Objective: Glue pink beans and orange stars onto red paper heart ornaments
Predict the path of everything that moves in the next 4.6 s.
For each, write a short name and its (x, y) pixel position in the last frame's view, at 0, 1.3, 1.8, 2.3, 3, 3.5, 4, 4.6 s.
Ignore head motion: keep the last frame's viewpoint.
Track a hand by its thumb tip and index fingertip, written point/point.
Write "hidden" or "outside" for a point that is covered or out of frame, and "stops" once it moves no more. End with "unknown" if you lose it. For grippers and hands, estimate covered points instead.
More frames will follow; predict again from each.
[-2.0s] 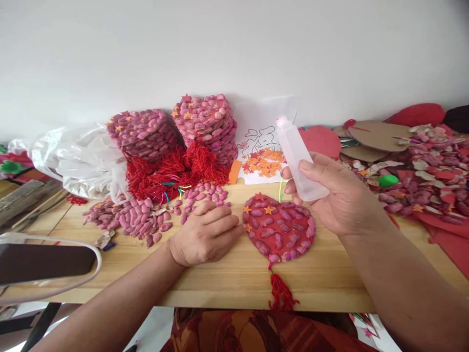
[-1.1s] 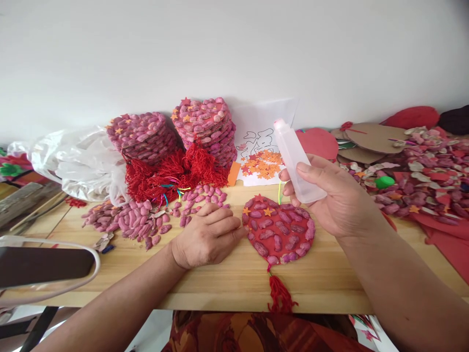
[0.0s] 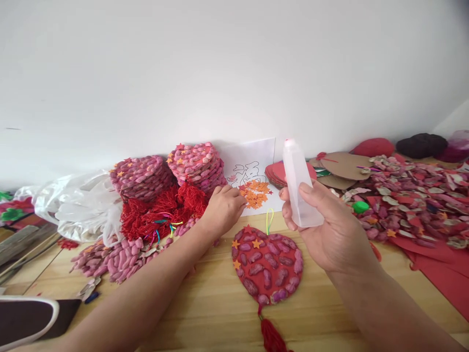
translucent glue bottle: (300, 185) (291, 189) (294, 195) (294, 195) (272, 194) (263, 187) (267, 189) (260, 198)
small orange star: hidden hidden hidden hidden hidden hidden (243, 191) (236, 210)
left hand: (246, 203)/(243, 206) (239, 193)/(243, 194) (237, 193)/(241, 194) (240, 195)/(242, 196) (241, 191)/(239, 194) (239, 189)/(236, 191) (247, 194)/(241, 197) (238, 215)/(237, 213)
right hand: (298, 184)/(293, 187) (280, 189)/(282, 185) (272, 194)/(276, 196) (268, 198)/(274, 199) (258, 209)/(250, 192) (247, 194)/(248, 190) (245, 193)/(245, 194) (238, 210)/(243, 214)

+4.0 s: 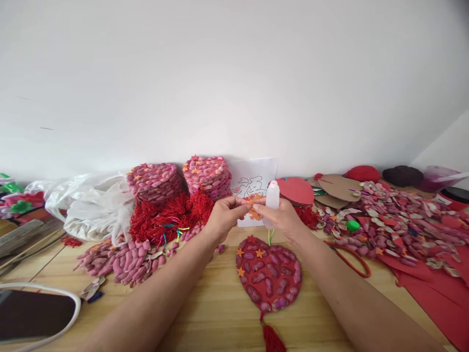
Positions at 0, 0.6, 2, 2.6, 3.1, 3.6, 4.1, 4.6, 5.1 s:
translucent glue bottle: (272, 202) (266, 210) (263, 214) (262, 217) (258, 216) (252, 220) (253, 219) (251, 216) (252, 210)
small orange star: (250, 202) (245, 219) (241, 227) (241, 228) (229, 214) (221, 211) (224, 213) (223, 215) (228, 217)
left hand: (254, 205)/(248, 208) (247, 224)/(245, 222) (238, 228)/(238, 229) (240, 228)/(238, 232) (229, 215)/(227, 221) (222, 209)/(222, 216) (222, 212)/(223, 219) (224, 214)/(223, 221) (226, 219)/(224, 226)
right hand: (252, 205)/(251, 206) (247, 219)/(250, 223) (244, 226)/(249, 230) (243, 226)/(248, 230) (250, 221)/(251, 212) (249, 223)/(250, 220) (250, 225)/(251, 217) (257, 218)/(246, 206) (265, 209)/(249, 197)

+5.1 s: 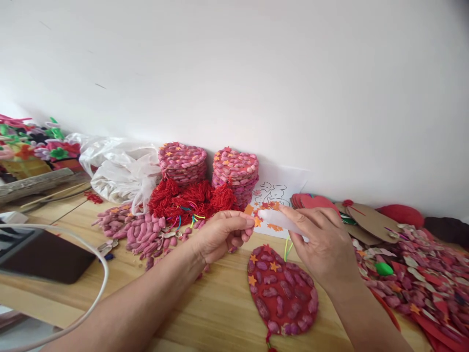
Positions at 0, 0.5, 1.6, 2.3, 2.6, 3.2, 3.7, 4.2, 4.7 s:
translucent glue bottle: (282, 221) (291, 228) (280, 234) (285, 233) (282, 232) (278, 229) (283, 223) (301, 217) (333, 250)
small orange star: (257, 221) (256, 213) (253, 212) (254, 210) (255, 212) (253, 213) (257, 217) (263, 230) hidden
left hand: (255, 222)/(250, 228) (253, 212)/(250, 217) (250, 211)/(248, 215) (250, 211)/(247, 216) (252, 213)/(248, 217) (252, 214)/(249, 218) (256, 219)/(250, 223) (263, 233)/(259, 233) (268, 275)/(265, 278)
right hand: (297, 224)/(283, 206) (285, 237)/(279, 225) (280, 233)/(271, 231) (281, 235)/(279, 242) (275, 240)/(272, 230) (274, 237)/(271, 220) (286, 227)/(281, 206) (286, 218)/(285, 218) (319, 240)/(314, 243)

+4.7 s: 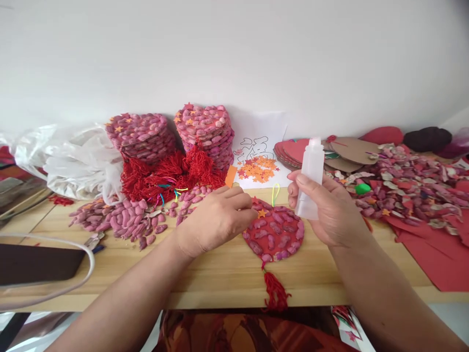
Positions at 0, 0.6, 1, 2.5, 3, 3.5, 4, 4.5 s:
left hand: (253, 220)/(252, 223) (257, 226)/(249, 228) (258, 228)/(252, 227) (253, 225)/(259, 230) (257, 225)/(262, 222) stops
right hand: (296, 173)/(292, 179) (299, 180)/(295, 185) (300, 180)/(296, 183) (297, 181)/(293, 185) (296, 182)/(293, 185) (296, 182)/(293, 186) stops

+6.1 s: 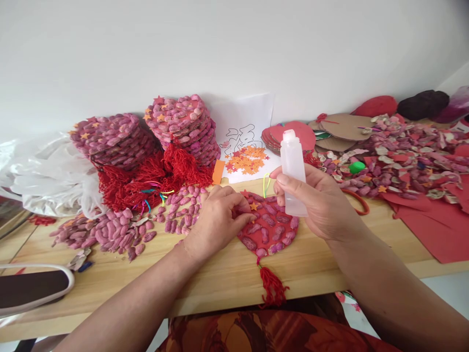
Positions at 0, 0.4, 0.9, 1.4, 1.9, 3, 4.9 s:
translucent glue bottle: (293, 174) (294, 174) (292, 174) (292, 175) (293, 174) (300, 167) hidden
small orange star: (252, 218) (253, 219) hidden hidden hidden (250, 241) (250, 241)
left hand: (252, 212)/(246, 215) (252, 211)/(249, 213) (254, 215)/(260, 217) (255, 216)/(259, 216) (255, 216)/(260, 215) (230, 186)/(232, 192) outside
right hand: (278, 173)/(275, 178) (277, 174)/(276, 178) (277, 175)/(274, 178) (276, 175)/(275, 178) (277, 173)/(276, 176) (286, 161)/(281, 165) unknown

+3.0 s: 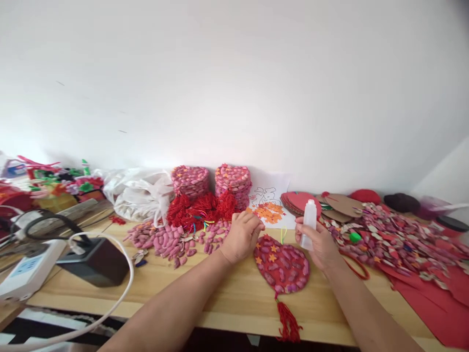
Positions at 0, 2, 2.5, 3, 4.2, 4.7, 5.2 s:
translucent glue bottle: (309, 225) hidden hidden hidden hidden hidden (298, 228)
red heart ornament with beans and tassel: (282, 266) (282, 266) (282, 266) (274, 287) (273, 295) (275, 300) (277, 308)
small orange star: (273, 257) (273, 257) (273, 257) (273, 295) (273, 300) (276, 310) (275, 315)
left hand: (263, 225)/(261, 232) outside outside/(249, 334) outside/(273, 347) outside/(280, 336) outside outside

